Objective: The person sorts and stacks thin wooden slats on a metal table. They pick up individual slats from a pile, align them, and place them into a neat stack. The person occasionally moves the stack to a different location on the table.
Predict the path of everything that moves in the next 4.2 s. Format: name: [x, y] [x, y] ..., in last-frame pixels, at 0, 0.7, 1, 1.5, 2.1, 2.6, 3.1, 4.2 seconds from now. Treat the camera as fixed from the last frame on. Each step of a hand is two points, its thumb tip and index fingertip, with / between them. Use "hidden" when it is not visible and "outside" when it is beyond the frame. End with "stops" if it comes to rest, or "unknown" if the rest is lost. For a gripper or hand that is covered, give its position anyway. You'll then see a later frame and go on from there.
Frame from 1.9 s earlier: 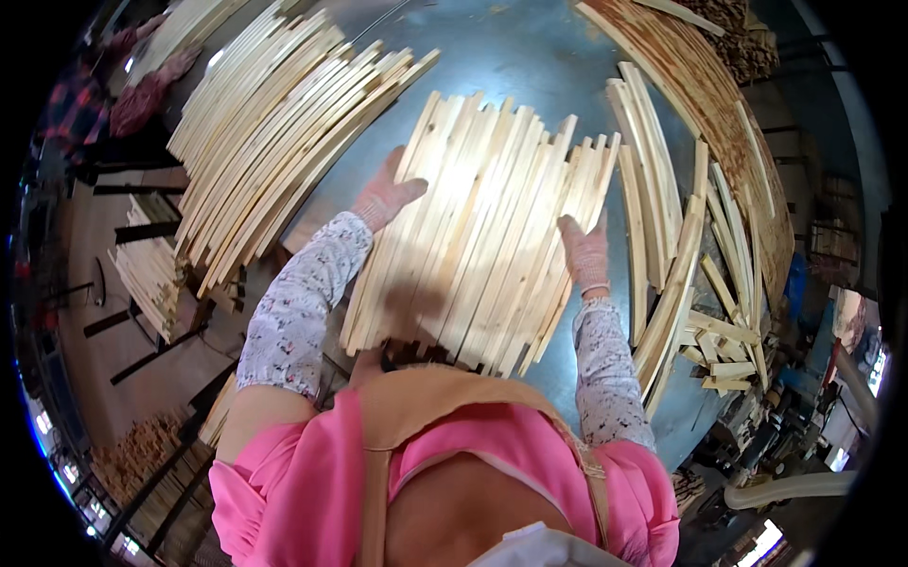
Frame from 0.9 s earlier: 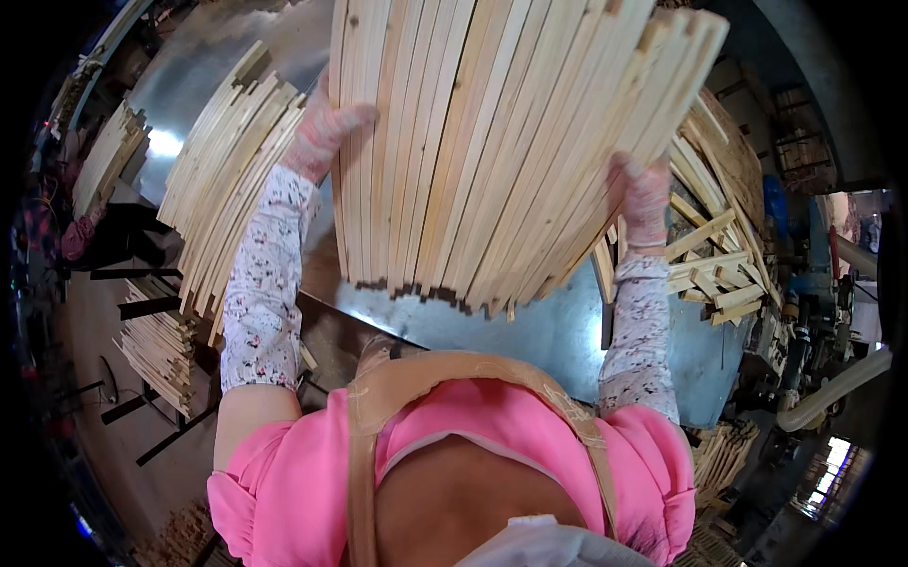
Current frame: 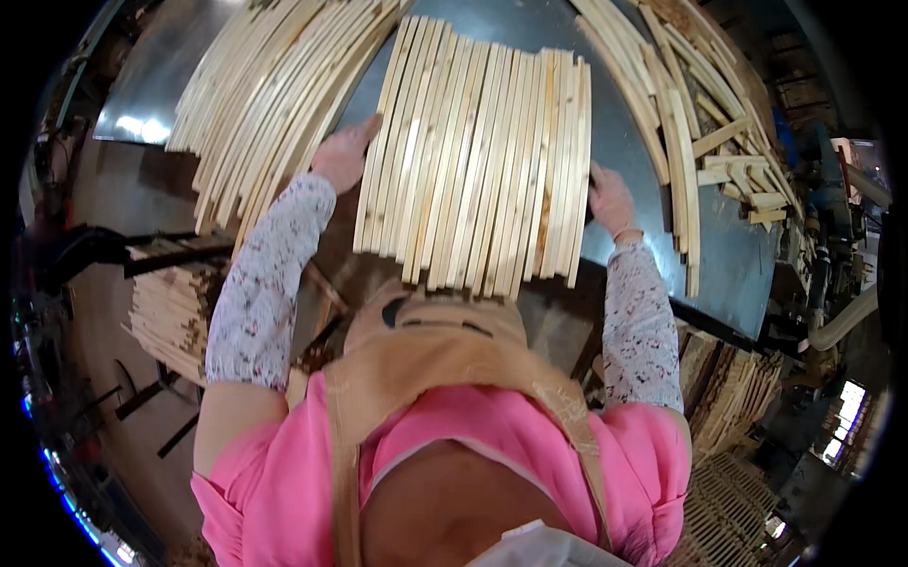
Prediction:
bundle of pale wooden slats: [475, 163] [483, 138] [473, 133] [452, 106] stops
small bunch of long slats: hidden hidden hidden [497, 79] [387, 123] [422, 110] [344, 94] [325, 69]
left hand: [367, 152]/[373, 120] [435, 144]/[407, 115] [483, 199]/[468, 152] [499, 157]/[463, 128] [405, 77]/[404, 69] [421, 147]/[389, 125] [352, 127]/[339, 108] [331, 89]/[329, 78]
right hand: [587, 181]/[589, 160] [554, 93]/[562, 78] [513, 43]/[512, 40] [516, 22]/[517, 18] [552, 83]/[547, 79] [521, 62]/[520, 34] [465, 35]/[468, 21] [451, 64]/[487, 47]

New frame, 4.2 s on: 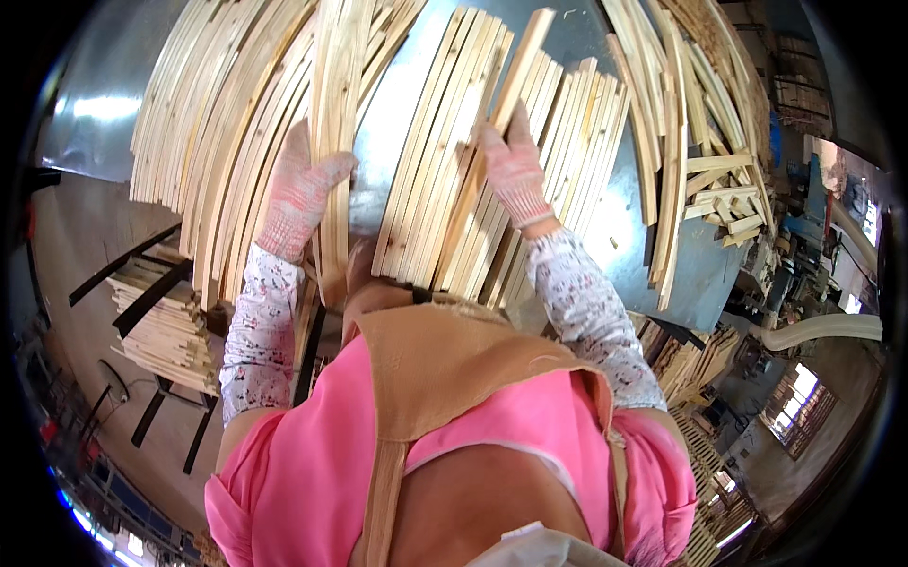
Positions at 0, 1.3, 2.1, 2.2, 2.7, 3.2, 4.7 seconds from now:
bundle of long wooden slats: [255, 142] [255, 142] [299, 159] [296, 156] [297, 161] [223, 0] [146, 387]
pale wooden slat: [494, 135] [355, 135] hidden hidden hidden hidden hidden
left hand: [350, 158]/[338, 126] [335, 236]/[311, 189] [258, 140]/[245, 94] stops
right hand: [486, 118]/[526, 93] [333, 164]/[376, 144] [332, 169]/[398, 144] [329, 174]/[384, 139] [330, 173]/[412, 146] [252, 16]/outside [154, 365]/[143, 330]

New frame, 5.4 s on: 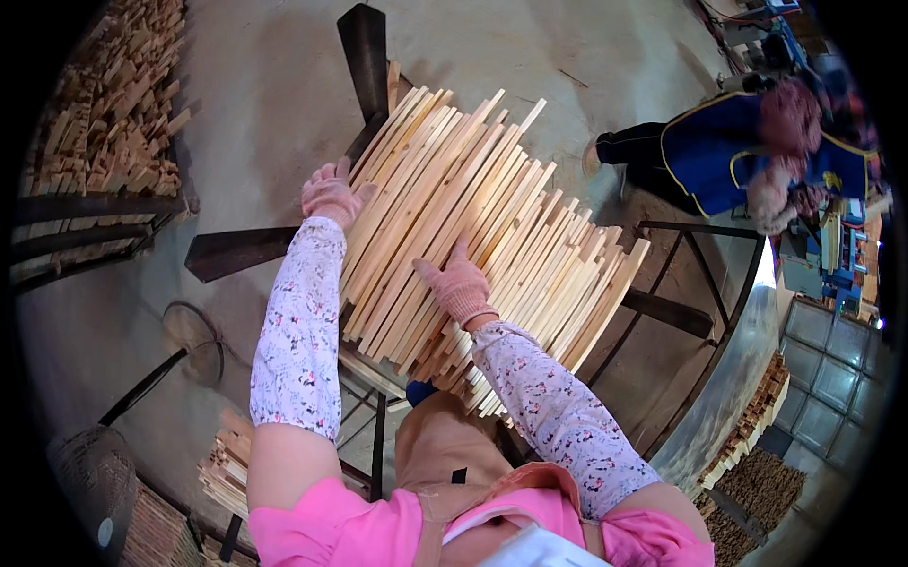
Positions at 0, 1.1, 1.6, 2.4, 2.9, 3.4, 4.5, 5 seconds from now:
bundle of pale wooden slats: outside outside outside outside outside outside [642, 489] [639, 483]
bundle of long wooden slats: [426, 220] [403, 225] [419, 217] [533, 343] stops
left hand: [373, 187]/[341, 161] [430, 246]/[409, 220] [406, 244]/[389, 195] [472, 287]/[457, 249] [542, 558]/[563, 536] [569, 548]/[568, 537] [605, 505]/[631, 499] [605, 504]/[629, 497]
right hand: [415, 264]/[474, 237] [464, 246]/[490, 240] [425, 286]/[452, 259] [576, 537]/[583, 523] outside outside [649, 510]/[650, 508] [660, 505]/[661, 498]

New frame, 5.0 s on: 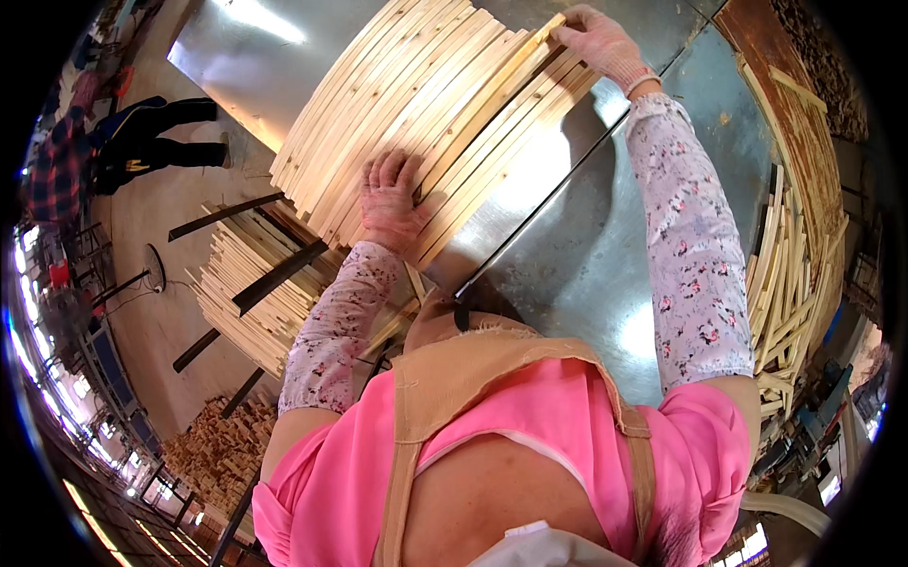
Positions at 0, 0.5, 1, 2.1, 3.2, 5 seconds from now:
bundle of pale wooden slats: [418, 120] [403, 105] stops
yellowish wooden slat: [482, 113] [484, 82] [366, 138] hidden hidden hidden
wooden slat with bark patch: [497, 128] [541, 136] [499, 147] [530, 170] hidden hidden
left hand: [436, 194]/[415, 156] [448, 171]/[449, 158] [341, 170]/[362, 171] [454, 181]/[459, 126] [422, 458]/[427, 453] [578, 250]/[568, 238]
right hand: [552, 27]/[561, 17] [547, 129]/[564, 113] [497, 134]/[500, 131] [534, 213]/[532, 191] [557, 296]/[556, 273] [701, 381]/[704, 373]

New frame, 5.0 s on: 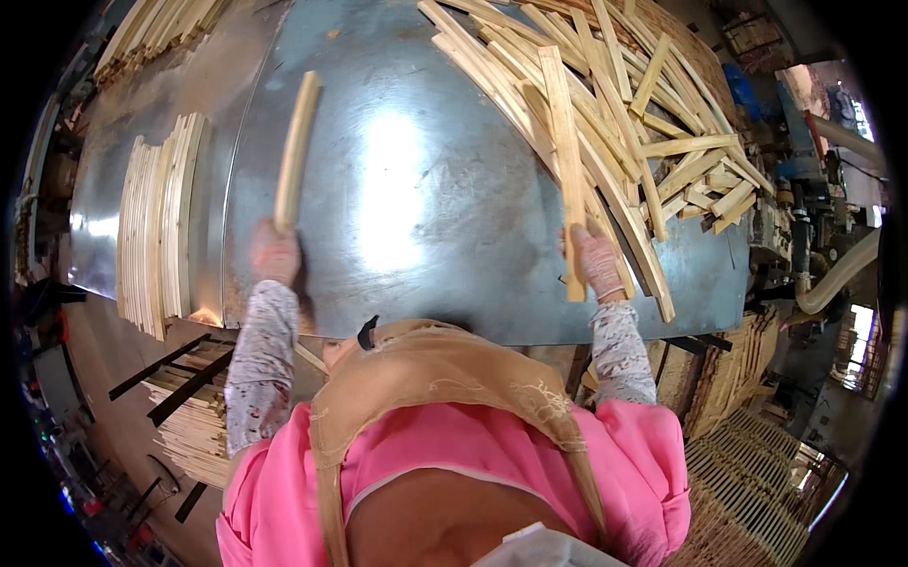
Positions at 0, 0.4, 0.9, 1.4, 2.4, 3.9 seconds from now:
pale wooden slat: [294, 163] [169, 248] hidden hidden hidden hidden
flat wooden slat: [566, 170] [357, 152] [154, 222] hidden hidden hidden
long pale wooden slat: hidden hidden hidden [509, 126] [439, 126] [404, 141]
pair of long wooden slats: hidden hidden hidden [536, 129] [544, 175] [415, 148]
left hand: [283, 230]/[274, 228] [210, 244]/[185, 229] [162, 266]/[149, 249] [292, 196]/[274, 170] [443, 186]/[428, 161] [424, 221]/[380, 187]
right hand: [570, 231]/[570, 221] [368, 202]/[366, 199] [267, 246]/[272, 224] [521, 149]/[539, 135] [567, 248]/[576, 221] [508, 149]/[538, 129]

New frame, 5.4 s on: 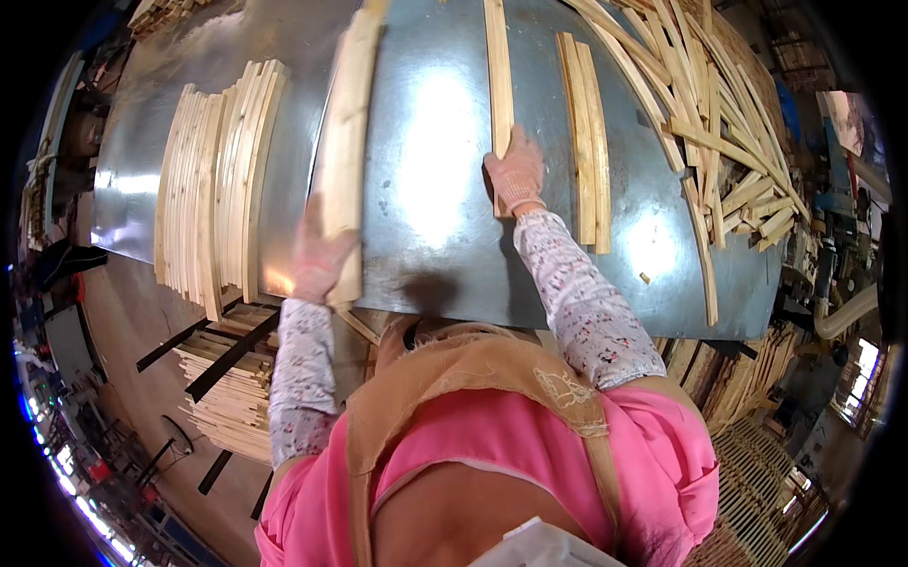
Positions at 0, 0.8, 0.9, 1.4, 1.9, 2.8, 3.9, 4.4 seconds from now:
long pale wooden slat: [340, 156] [274, 176] [274, 176] hidden hidden hidden hidden hidden
pair of long wooden slats: [355, 156] [286, 179] [286, 179] hidden hidden hidden hidden hidden
long pale wooden slat: [501, 99] [297, 182] [295, 195] hidden hidden hidden hidden hidden
tan wooden slat: [579, 139] [579, 139] [578, 108] [467, 134] [351, 198] hidden hidden hidden
tan wooden slat: [597, 145] [597, 145] [596, 116] [490, 168] [367, 162] [367, 162] [744, 344] [686, 343]
long flat wooden slat: [702, 248] [702, 248] [702, 248] [702, 248] [702, 248] [702, 248] [702, 248] [681, 253]
left hand: [353, 233]/[318, 197] [295, 237]/[262, 221] [351, 222]/[318, 196] [465, 220]/[448, 193] [337, 218]/[326, 200] [229, 241]/[206, 224] [621, 246]/[630, 218] [678, 216]/[690, 205]
right hand: [492, 157]/[519, 134] [449, 181]/[456, 170] [557, 164]/[575, 161] [486, 203]/[487, 193] [484, 169]/[467, 147] [244, 195]/[253, 185] [704, 355]/[707, 359] [678, 347]/[675, 347]

